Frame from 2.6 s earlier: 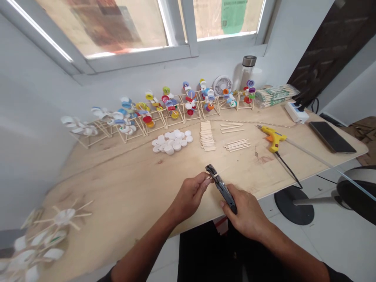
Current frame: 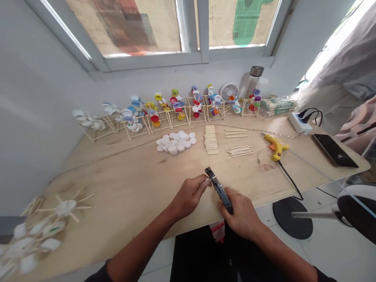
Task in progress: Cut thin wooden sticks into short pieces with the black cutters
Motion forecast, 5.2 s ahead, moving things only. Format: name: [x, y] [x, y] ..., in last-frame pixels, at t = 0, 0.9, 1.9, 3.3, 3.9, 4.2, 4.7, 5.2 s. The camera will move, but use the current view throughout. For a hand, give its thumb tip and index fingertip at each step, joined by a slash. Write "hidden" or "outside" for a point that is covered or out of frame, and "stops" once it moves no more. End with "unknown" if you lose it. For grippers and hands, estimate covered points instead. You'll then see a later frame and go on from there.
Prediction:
black cutters: [220, 190] [219, 188] [228, 184] [229, 185] [229, 185] [231, 185] [250, 187] [248, 186]
thin wooden stick: [216, 176] [214, 174] [191, 158] [201, 138] hidden hidden hidden hidden
left hand: [210, 183]/[212, 190] [209, 180]/[209, 189] [192, 160]/[193, 161] [202, 139]/[200, 141] [211, 139]/[210, 141] [215, 140]/[213, 143] [233, 155]/[231, 153] [232, 156]/[233, 155]
right hand: [222, 203]/[222, 203] [221, 201]/[223, 201] [225, 198]/[226, 200] [226, 198]/[224, 200] [227, 199]/[227, 201] [228, 200]/[227, 199] [241, 192]/[239, 192] [241, 192]/[238, 192]

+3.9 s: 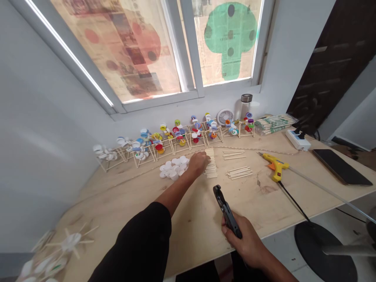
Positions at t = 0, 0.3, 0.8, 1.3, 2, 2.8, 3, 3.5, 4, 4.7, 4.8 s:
black cutters: [227, 211] [228, 212] [247, 213] [245, 212] [250, 194] [247, 200] [248, 199] [248, 200] [248, 201] [240, 213] [236, 217]
thin wooden stick: hidden hidden hidden [236, 174] [236, 206] [230, 214] [230, 214] [231, 212] [232, 211] [220, 199] [218, 198]
short wooden stick piece: hidden hidden hidden hidden [225, 215] [222, 225] [222, 226] [223, 225] [225, 221] hidden hidden
left hand: [209, 162]/[208, 164] [213, 163]/[211, 166] [231, 177]/[230, 175] [231, 179]/[231, 177] [232, 220]/[228, 224] [229, 213]/[233, 230] [229, 213]/[233, 231] [230, 215]/[233, 232] [230, 217]/[231, 234] [215, 211]/[215, 227] [212, 210]/[212, 226]
right hand: [225, 228]/[225, 230] [225, 229]/[224, 229] [237, 219]/[237, 220] [237, 220]/[236, 220] [237, 198]/[237, 196] [233, 205]/[235, 206] [233, 204]/[235, 206] [233, 204]/[236, 208] [233, 204]/[236, 209] [229, 224]/[228, 218] [226, 231]/[225, 224]

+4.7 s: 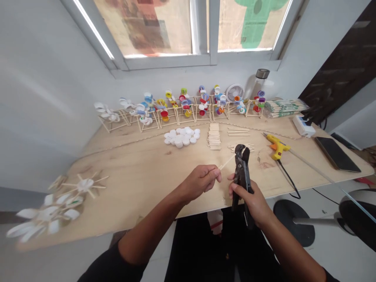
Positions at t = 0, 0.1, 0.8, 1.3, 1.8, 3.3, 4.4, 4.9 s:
black cutters: [243, 176] [239, 179] [229, 184] [228, 185] [227, 185] [219, 176] [222, 173] [222, 175]
thin wooden stick: [227, 162] [226, 161] [228, 167] [228, 168] [227, 168] [218, 160] [220, 158] [222, 160]
left hand: [222, 171]/[220, 183] [220, 170]/[218, 182] [219, 172]/[216, 185] [218, 174]/[213, 187] [216, 173]/[212, 184] [208, 164]/[206, 174] [210, 162]/[209, 166] [209, 165]/[210, 165]
right hand: [232, 183]/[230, 180] [229, 188]/[227, 184] [226, 199]/[223, 193] [227, 199]/[224, 194] [226, 199]/[225, 195] [217, 187]/[218, 188] stops

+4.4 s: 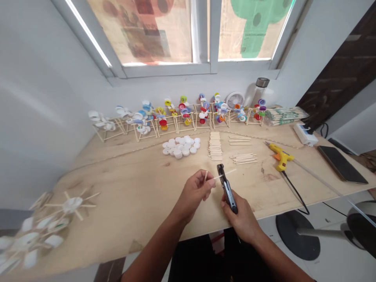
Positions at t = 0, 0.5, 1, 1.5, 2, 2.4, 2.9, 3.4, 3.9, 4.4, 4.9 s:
black cutters: [227, 189] [227, 191] [228, 192] [226, 194] [225, 190] [223, 190] [225, 198] [225, 196] [225, 190] [228, 195] [227, 194]
thin wooden stick: [224, 174] [226, 175] [228, 176] [227, 177] [225, 174] [223, 175] [228, 182] [229, 180] [227, 174] [229, 180] [230, 178]
left hand: [215, 180]/[213, 182] [213, 181]/[214, 180] [216, 183]/[216, 185] [218, 182]/[217, 193] [215, 179]/[215, 183] [211, 181]/[213, 180] [217, 189]/[216, 196] [220, 184]/[219, 194] [217, 181]/[216, 178] [220, 186]/[219, 193] [222, 183]/[221, 193]
right hand: [224, 203]/[223, 205] [223, 206]/[222, 205] [224, 209]/[223, 205] [226, 208]/[223, 202] [223, 203]/[224, 205] [222, 205]/[222, 203] [226, 214]/[225, 208] [225, 210]/[225, 206] [224, 202]/[225, 204] [227, 209]/[225, 203] [226, 206]/[226, 205]

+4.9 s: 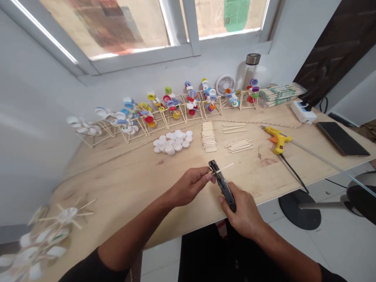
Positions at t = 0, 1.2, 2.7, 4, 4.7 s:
left hand: [214, 176]/[215, 186] [212, 181]/[213, 188] [212, 177]/[212, 182] [207, 176]/[209, 172] [212, 182]/[214, 191]
right hand: [222, 198]/[223, 196] [225, 202]/[225, 200] [223, 198]/[224, 198] [221, 203]/[220, 199] [225, 209]/[223, 204]

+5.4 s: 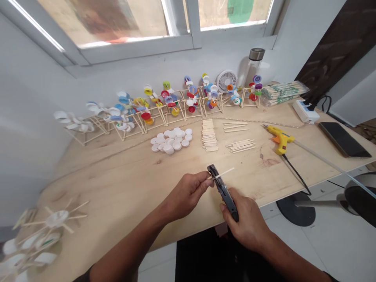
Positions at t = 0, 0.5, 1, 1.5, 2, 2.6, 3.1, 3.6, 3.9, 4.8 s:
black cutters: [223, 192] [223, 189] [223, 190] [221, 185] [219, 184] [219, 182] [224, 190] [222, 196] [222, 193] [215, 186]
thin wooden stick: [222, 174] [222, 171] [223, 171] [219, 168] [217, 166] [217, 167] [221, 173] [220, 180] [219, 177] [213, 169]
left hand: [212, 182]/[213, 190] [211, 180]/[210, 189] [211, 180]/[209, 189] [208, 176]/[210, 179] [207, 174]/[209, 173] [207, 174]/[206, 174] [211, 182]/[210, 187] [210, 187]/[211, 200] [209, 185]/[210, 194] [203, 178]/[204, 179]
right hand: [224, 207]/[224, 206] [224, 205]/[223, 202] [223, 204]/[223, 203] [221, 199]/[223, 199] [220, 196]/[221, 197] [221, 200]/[221, 198] [223, 207]/[222, 204] [225, 212]/[224, 210] [224, 210]/[224, 209] [218, 201]/[220, 199]

